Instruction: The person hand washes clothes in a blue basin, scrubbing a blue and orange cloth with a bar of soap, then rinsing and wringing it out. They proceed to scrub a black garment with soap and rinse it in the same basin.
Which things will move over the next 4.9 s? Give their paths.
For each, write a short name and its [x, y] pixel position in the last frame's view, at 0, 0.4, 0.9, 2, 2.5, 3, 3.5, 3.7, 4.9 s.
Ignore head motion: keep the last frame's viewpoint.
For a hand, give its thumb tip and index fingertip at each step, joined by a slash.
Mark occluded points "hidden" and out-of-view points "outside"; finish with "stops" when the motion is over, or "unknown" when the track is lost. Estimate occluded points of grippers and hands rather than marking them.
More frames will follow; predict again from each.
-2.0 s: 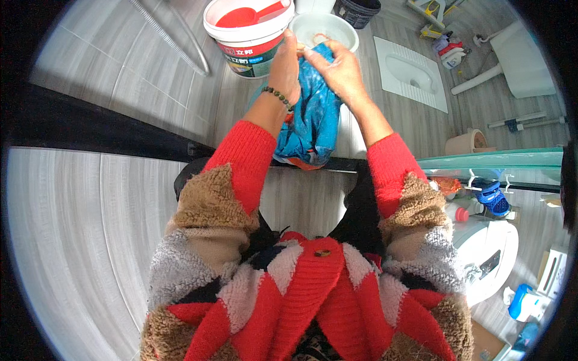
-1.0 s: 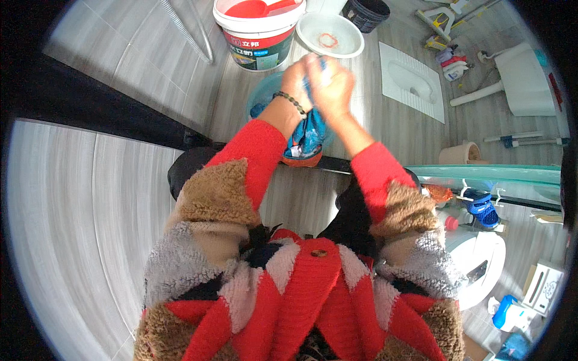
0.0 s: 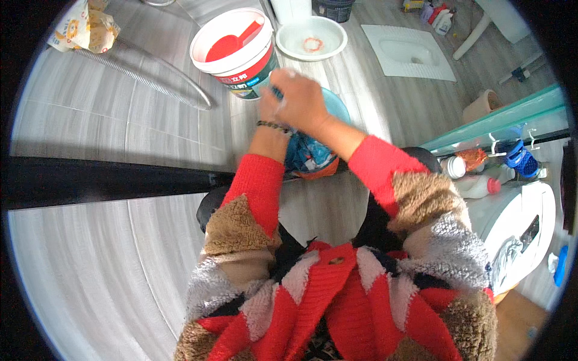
blue and orange cloth: [309, 152] [307, 151] [312, 131] [312, 128] [307, 127] [313, 117] [283, 144] [280, 151] [286, 146]
left hand: [276, 74]/[291, 68] [274, 76]/[289, 76] [285, 72]/[298, 72] [289, 74]/[301, 74] [274, 72]/[291, 70] [274, 97]/[293, 113] [303, 100]/[306, 103] [299, 105]/[307, 106] [302, 101]/[309, 100]
right hand: [269, 84]/[280, 80] [267, 78]/[278, 78] [302, 54]/[308, 62] [301, 56]/[304, 63] [277, 75]/[286, 71] [301, 60]/[303, 58] [293, 100]/[302, 96] [289, 119]/[299, 112] [304, 86]/[315, 90]

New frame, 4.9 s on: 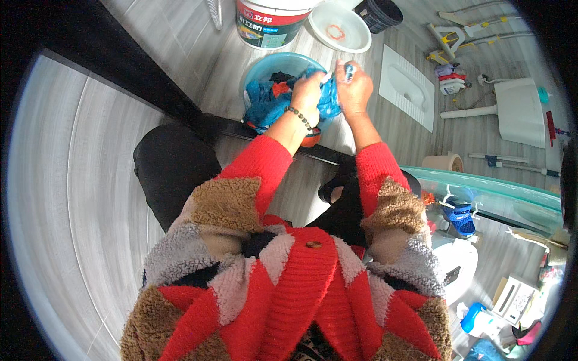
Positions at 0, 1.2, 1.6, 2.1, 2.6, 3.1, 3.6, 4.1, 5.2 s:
blue and orange cloth: [280, 104] [277, 107] [277, 103] [264, 100] [270, 105] [300, 89] [291, 93] [275, 103] [290, 97]
left hand: [321, 73]/[326, 76] [313, 84]/[321, 85] [300, 75]/[313, 74] [293, 77]/[309, 80] [300, 87]/[306, 99] [291, 57]/[297, 59] [295, 62]/[315, 68] [314, 76]/[322, 85] [329, 76]/[330, 81]
right hand: [338, 63]/[342, 72] [323, 75]/[328, 82] [324, 80]/[332, 85] [293, 97]/[303, 103] [296, 87]/[301, 99] [316, 104]/[312, 106] [316, 92]/[325, 80] [302, 79]/[309, 90] [331, 75]/[342, 80]

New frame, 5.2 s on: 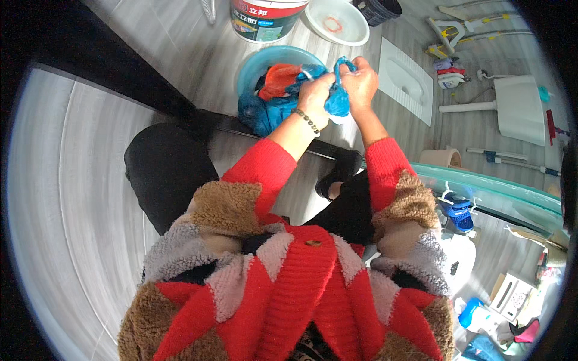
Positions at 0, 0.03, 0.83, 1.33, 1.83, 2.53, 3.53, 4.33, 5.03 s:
blue and orange cloth: [287, 92] [286, 92] [319, 81] [275, 96] [319, 85] [319, 87] [321, 80] [277, 94] [289, 89]
left hand: [328, 70]/[329, 75] [326, 69]/[326, 74] [311, 61]/[314, 50] [317, 62]/[329, 73] [321, 65]/[334, 60] [323, 61]/[329, 66] [306, 50]/[322, 47] [310, 71]/[332, 75] [305, 53]/[342, 71]
right hand: [330, 70]/[341, 74] [332, 68]/[343, 74] [371, 54]/[378, 66] [308, 69]/[318, 75] [391, 57]/[384, 55] [375, 57]/[376, 58] [352, 62]/[356, 55] [314, 69]/[322, 76] [324, 83]/[332, 70]

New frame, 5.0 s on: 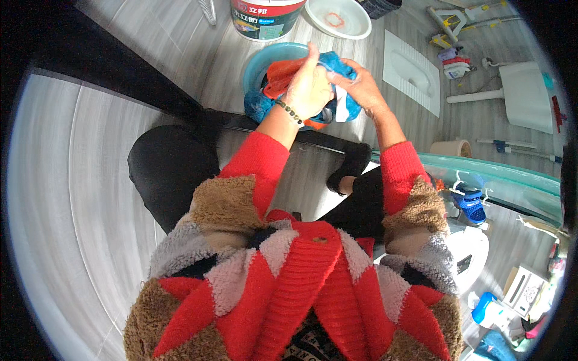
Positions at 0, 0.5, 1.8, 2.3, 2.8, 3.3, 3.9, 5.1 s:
blue and orange cloth: [294, 83] [289, 92] [311, 85] [291, 84] [308, 80] [301, 78] [333, 53] [330, 75]
left hand: [306, 47]/[344, 63] [293, 69]/[310, 73] [300, 65]/[319, 73] [322, 77]/[330, 73] [307, 68]/[325, 65] [304, 59]/[321, 57] [319, 33]/[325, 31] [332, 25]/[346, 36]
right hand: [328, 76]/[335, 63] [302, 113]/[306, 100] [314, 89]/[321, 71] [304, 87]/[315, 73] [326, 69]/[335, 61] [307, 84]/[317, 77] [381, 61]/[341, 52] [368, 35]/[355, 36]

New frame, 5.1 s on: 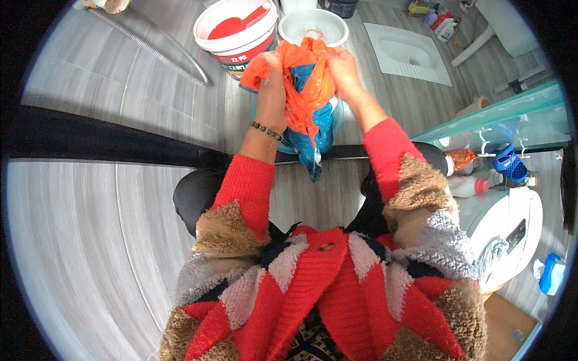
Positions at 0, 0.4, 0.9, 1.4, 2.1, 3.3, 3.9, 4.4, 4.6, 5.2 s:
blue and orange cloth: [305, 95] [300, 91] [300, 89] [286, 94] [278, 93] [277, 91] [283, 71] [283, 88] [281, 89] [290, 117]
left hand: [274, 57]/[297, 57] [327, 107]/[317, 103] [273, 85]/[299, 80] [287, 80]/[288, 75] [253, 55]/[276, 47] [284, 57]/[278, 37] [206, 34]/[242, 24] [230, 67]/[245, 58] [241, 72]/[254, 67] [264, 96]/[280, 93]
right hand: [323, 43]/[317, 48] [308, 74]/[305, 67] [314, 58]/[308, 54] [296, 93]/[306, 85] [275, 87]/[285, 63] [279, 91]/[288, 51] outside [308, 94]/[309, 73] [306, 111]/[306, 93] [289, 98]/[295, 94]

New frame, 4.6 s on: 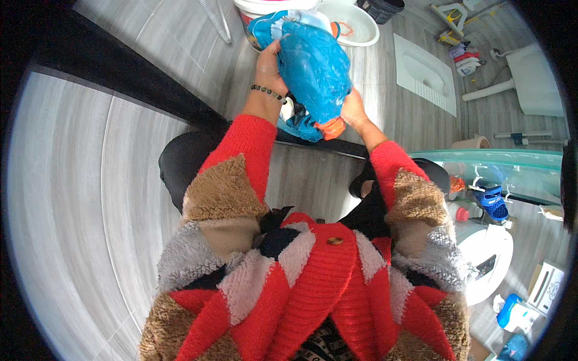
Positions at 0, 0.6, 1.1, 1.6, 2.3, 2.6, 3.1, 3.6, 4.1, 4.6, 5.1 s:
blue and orange cloth: [312, 68] [310, 98] [314, 100] [322, 100] [305, 89] [325, 88] [330, 83] [311, 103] [302, 103] [338, 85] [303, 96]
left hand: [282, 37]/[295, 37] [288, 69]/[304, 71] [297, 67]/[308, 72] [329, 55]/[333, 57] [340, 98]/[336, 84] [343, 86]/[339, 80] [300, 70]/[317, 64] [300, 68]/[326, 69] [305, 79]/[316, 80] [321, 92]/[311, 76] [281, 73]/[294, 69]
right hand: [326, 97]/[331, 80] [319, 79]/[325, 77] [308, 77]/[318, 84] [330, 62]/[326, 55] [305, 89]/[315, 89] [335, 66]/[338, 66] [351, 60]/[360, 53] [315, 105]/[326, 100] [317, 85]/[322, 83] [369, 37]/[353, 37] [347, 89]/[344, 81]

